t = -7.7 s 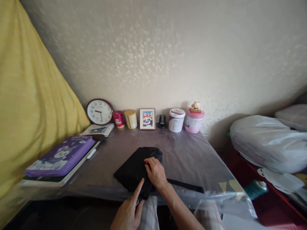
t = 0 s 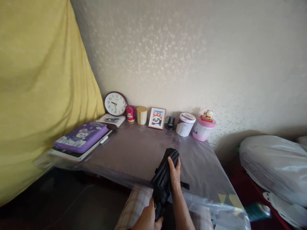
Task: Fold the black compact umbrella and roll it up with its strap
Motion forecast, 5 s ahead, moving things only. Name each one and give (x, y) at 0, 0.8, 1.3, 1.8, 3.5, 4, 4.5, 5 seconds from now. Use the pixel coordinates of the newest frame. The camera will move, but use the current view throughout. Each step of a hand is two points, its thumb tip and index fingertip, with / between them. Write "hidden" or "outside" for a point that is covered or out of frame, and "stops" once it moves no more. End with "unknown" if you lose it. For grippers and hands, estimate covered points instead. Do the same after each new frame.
black compact umbrella: (164, 178) (164, 177) (164, 176) (164, 175) (159, 183) (161, 185) (165, 192) (159, 185)
left hand: (159, 219)/(154, 198) (162, 213)/(163, 201) (162, 211)/(163, 205) unknown
right hand: (170, 158)/(177, 156) (168, 159)/(172, 157) (168, 160)/(170, 158) (168, 160)/(171, 158) (174, 158)/(163, 158) (153, 181)/(151, 178) (157, 179)/(151, 174) (156, 189)/(154, 188)

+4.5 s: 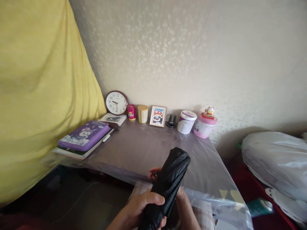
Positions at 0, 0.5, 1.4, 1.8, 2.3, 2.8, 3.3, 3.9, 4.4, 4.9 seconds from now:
black compact umbrella: (167, 187) (160, 181) (151, 175) (149, 172) (152, 175) (152, 176) (153, 175) (163, 176) (161, 183) (160, 180)
left hand: (161, 198)/(167, 199) (156, 188)/(163, 192) (152, 180)/(156, 184) (149, 174)/(153, 183) (154, 183)/(156, 176) (155, 187)/(155, 176) (157, 190)/(157, 177) unknown
right hand: (158, 175)/(152, 171) (158, 185)/(156, 184) (166, 179)/(166, 177) (170, 179)/(167, 179) (167, 176)/(164, 177) (160, 176)/(156, 176) (157, 174)/(158, 176) (167, 160)/(164, 160) (180, 153)/(172, 152) (174, 153)/(173, 153)

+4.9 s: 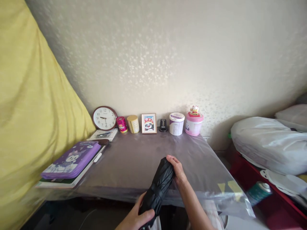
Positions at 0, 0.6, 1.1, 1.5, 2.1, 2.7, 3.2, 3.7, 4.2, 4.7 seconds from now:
black compact umbrella: (157, 188) (150, 175) (151, 173) (150, 173) (149, 173) (149, 173) (148, 172) (149, 173) (150, 173) (148, 171)
left hand: (153, 206)/(154, 194) (152, 185)/(147, 173) (152, 185)/(145, 172) (147, 194)/(142, 176) (147, 194)/(142, 174) (145, 195)/(143, 175) (145, 195)/(142, 175) (145, 194)/(141, 174) (142, 195)/(141, 175) unknown
right hand: (167, 157)/(167, 157) (165, 164)/(163, 164) (153, 170)/(152, 164) (149, 169)/(148, 165) (149, 169)/(148, 165) (148, 168)/(147, 166) (150, 165)/(148, 168) (160, 166)/(160, 170) (174, 172)/(173, 172) (174, 173)/(172, 174)

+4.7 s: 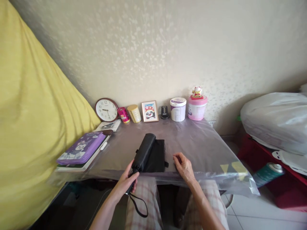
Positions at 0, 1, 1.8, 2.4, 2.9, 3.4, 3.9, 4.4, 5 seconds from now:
black compact umbrella: (149, 155) (145, 151) (157, 147) (154, 144) (174, 151) (165, 155) (164, 156) (162, 153) (162, 153)

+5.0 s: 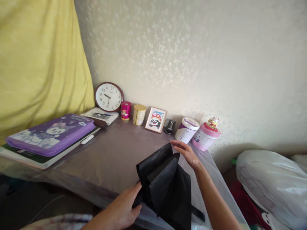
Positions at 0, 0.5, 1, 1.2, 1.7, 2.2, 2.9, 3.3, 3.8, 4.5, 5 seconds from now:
black compact umbrella: (165, 184) (166, 188) (167, 190) (167, 192) (167, 193) (167, 195) (166, 196) (167, 196) (167, 197) (164, 193) (164, 193)
left hand: (140, 205)/(145, 184) (138, 209)/(147, 184) (139, 211)/(144, 189) (140, 211)/(146, 188) (144, 216)/(146, 182) (143, 217)/(147, 182) (143, 216)/(145, 183) (143, 214)/(145, 183) (142, 212)/(145, 181) (141, 209)/(141, 179) (141, 210)/(151, 185)
right hand: (175, 148)/(172, 143) (173, 152)/(171, 151) (171, 152)/(174, 156) (169, 154)/(172, 157) (170, 155)/(171, 157) (160, 173)/(157, 168) (199, 171)/(194, 168) (196, 196)/(185, 188) (188, 177)/(181, 175) (157, 159)/(154, 160) (155, 160)/(152, 161)

